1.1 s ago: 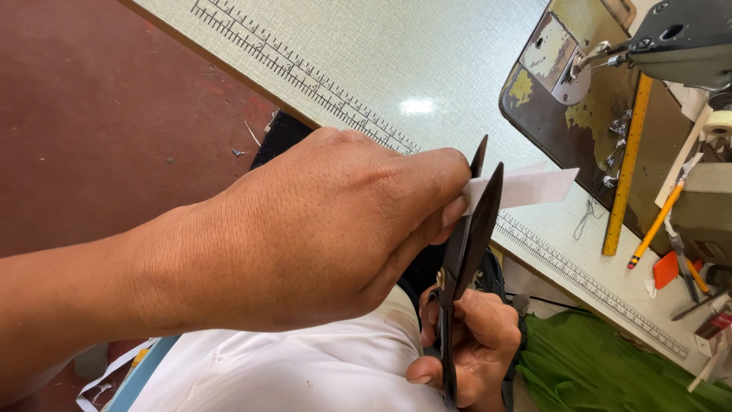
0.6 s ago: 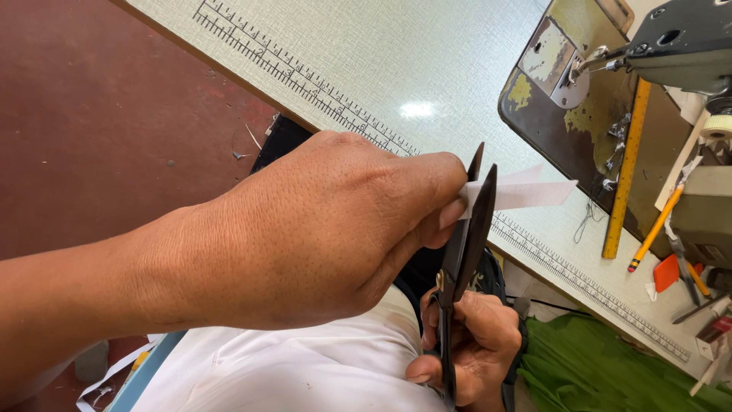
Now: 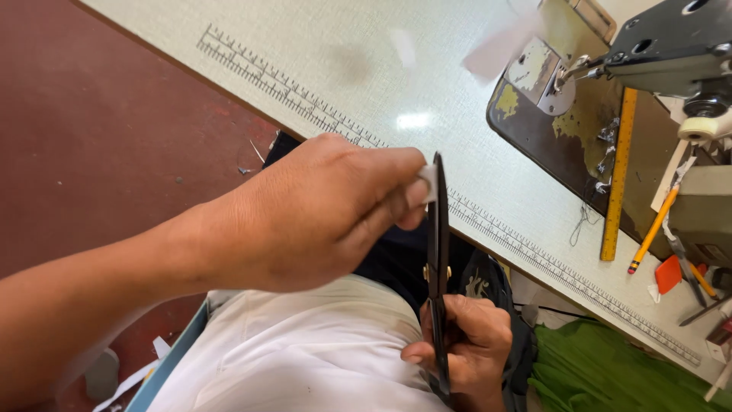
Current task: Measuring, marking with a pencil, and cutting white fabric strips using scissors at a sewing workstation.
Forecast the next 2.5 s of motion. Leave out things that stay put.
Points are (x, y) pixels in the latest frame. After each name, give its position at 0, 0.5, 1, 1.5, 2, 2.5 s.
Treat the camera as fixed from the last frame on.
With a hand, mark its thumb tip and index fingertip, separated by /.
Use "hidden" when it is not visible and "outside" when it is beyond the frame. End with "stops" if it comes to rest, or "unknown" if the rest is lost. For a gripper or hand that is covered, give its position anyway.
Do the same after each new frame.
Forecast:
black tailor scissors: (438, 272) (578, 232) (587, 210) (601, 178) (637, 195) (637, 195)
long white fabric strip: (428, 183) (380, 156) outside outside (497, 267) (428, 131)
left hand: (423, 192)/(398, 218) (472, 84)/(463, 125) outside outside (566, 189)/(528, 180) outside
right hand: (409, 355)/(432, 337) (535, 277)/(566, 289) (539, 254)/(577, 272) (561, 242)/(580, 223) (386, 340)/(420, 261) (512, 265)/(496, 274)

